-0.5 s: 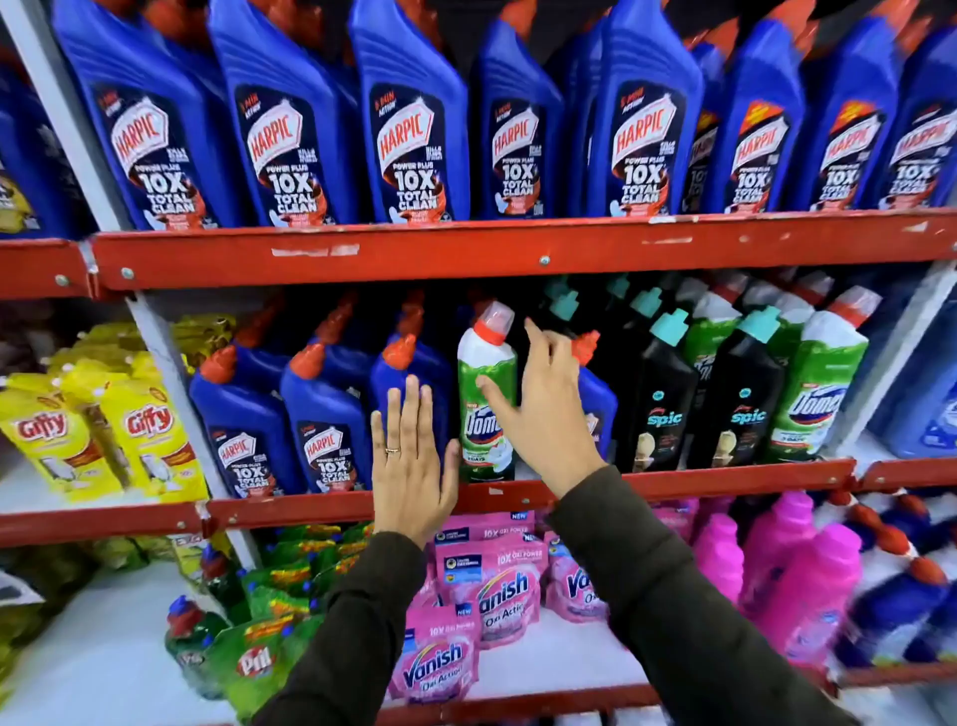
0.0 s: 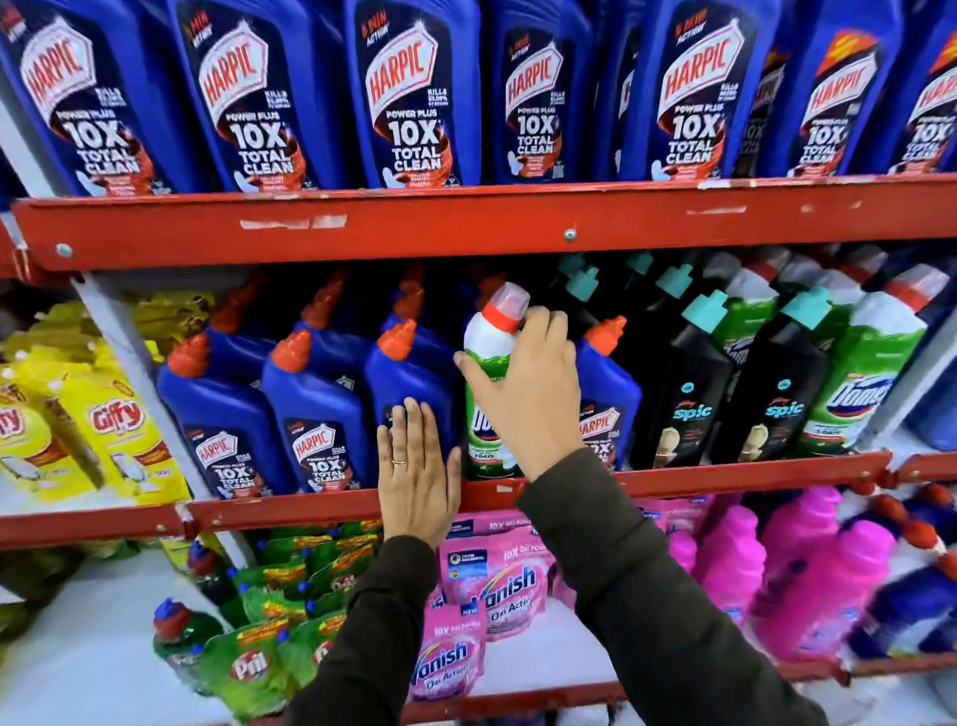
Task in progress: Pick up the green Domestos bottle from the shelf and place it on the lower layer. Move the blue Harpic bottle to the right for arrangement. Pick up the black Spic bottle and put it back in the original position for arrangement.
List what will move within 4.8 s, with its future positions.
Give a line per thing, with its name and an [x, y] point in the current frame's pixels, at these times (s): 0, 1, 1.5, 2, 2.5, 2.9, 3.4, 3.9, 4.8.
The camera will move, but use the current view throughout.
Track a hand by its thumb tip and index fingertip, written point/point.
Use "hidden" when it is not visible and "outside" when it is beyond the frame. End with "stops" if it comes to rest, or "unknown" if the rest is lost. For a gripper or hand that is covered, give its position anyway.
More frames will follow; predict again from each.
green Domex bottle with red cap: [489, 389] [550, 601] [555, 621] stops
blue Harpic bottle with orange cap: [604, 401] [604, 401] [604, 401] [586, 397] [504, 403] [512, 409] stops
black Spic bottle with teal cap: [778, 385] [778, 385] [778, 385] [778, 385] [778, 385] [778, 385] [768, 371] [767, 374] [601, 396]
right hand: [460, 354]/[520, 327] [531, 593]/[561, 560] [531, 620]/[574, 566] [561, 386]/[622, 353] [481, 385]/[531, 357] [495, 380]/[548, 342] [759, 343]/[822, 337] [743, 328]/[813, 312] [570, 357]/[626, 337]

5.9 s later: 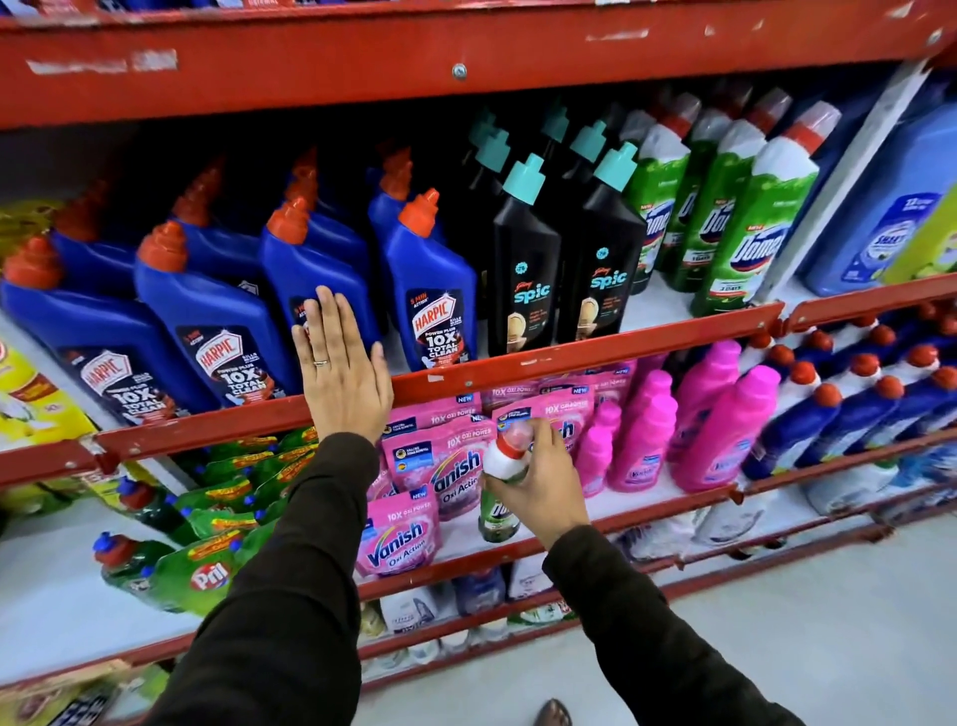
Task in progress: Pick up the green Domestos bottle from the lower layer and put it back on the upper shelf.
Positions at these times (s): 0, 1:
green Domex bottle with red cap: [504, 482] [703, 231]
right hand: [485, 480]/[517, 430] [681, 211]/[744, 175]

